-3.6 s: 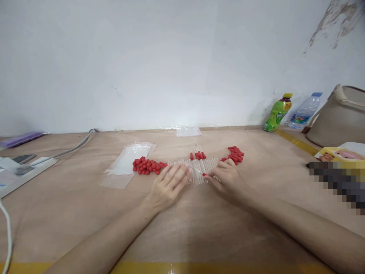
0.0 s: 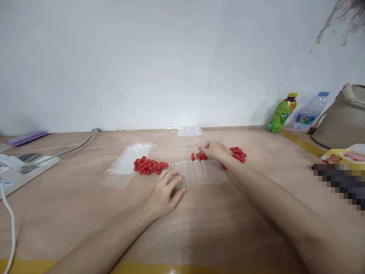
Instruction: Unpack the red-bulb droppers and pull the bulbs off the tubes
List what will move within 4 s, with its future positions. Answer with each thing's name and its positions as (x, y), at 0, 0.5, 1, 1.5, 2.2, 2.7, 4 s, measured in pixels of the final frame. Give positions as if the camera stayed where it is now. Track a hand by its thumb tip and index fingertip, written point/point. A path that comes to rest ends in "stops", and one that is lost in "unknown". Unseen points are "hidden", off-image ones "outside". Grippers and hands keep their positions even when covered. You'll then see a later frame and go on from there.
clear dropper tube: (200, 148) (202, 140) (196, 188) (193, 191) (187, 182) (187, 163) hidden
red rubber bulb: (201, 153) (207, 148) (206, 189) (202, 192) (226, 160) (238, 144) hidden
left hand: (183, 189)/(186, 177) (182, 189)/(186, 177) (188, 193)/(196, 184) (188, 193)/(192, 190) (176, 184)/(181, 181) (184, 167)/(191, 164) (181, 185)/(186, 179)
right hand: (200, 148)/(206, 154) (206, 145)/(209, 151) (206, 192)/(201, 188) (202, 195)/(198, 191) (227, 168)/(224, 164) (241, 147)/(238, 144) (210, 151)/(212, 154)

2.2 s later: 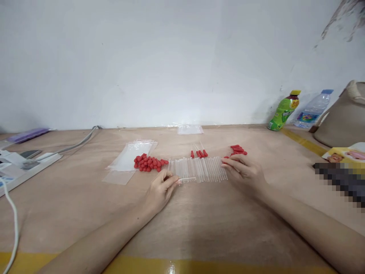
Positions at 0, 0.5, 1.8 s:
clear dropper tube: (186, 180) (187, 161) hidden
red rubber bulb: (226, 158) (238, 143) hidden
left hand: (176, 182)/(180, 178) (184, 165)/(191, 162) (181, 182)/(186, 176)
right hand: (227, 166)/(224, 162) (241, 145)/(238, 142) (210, 149)/(213, 152)

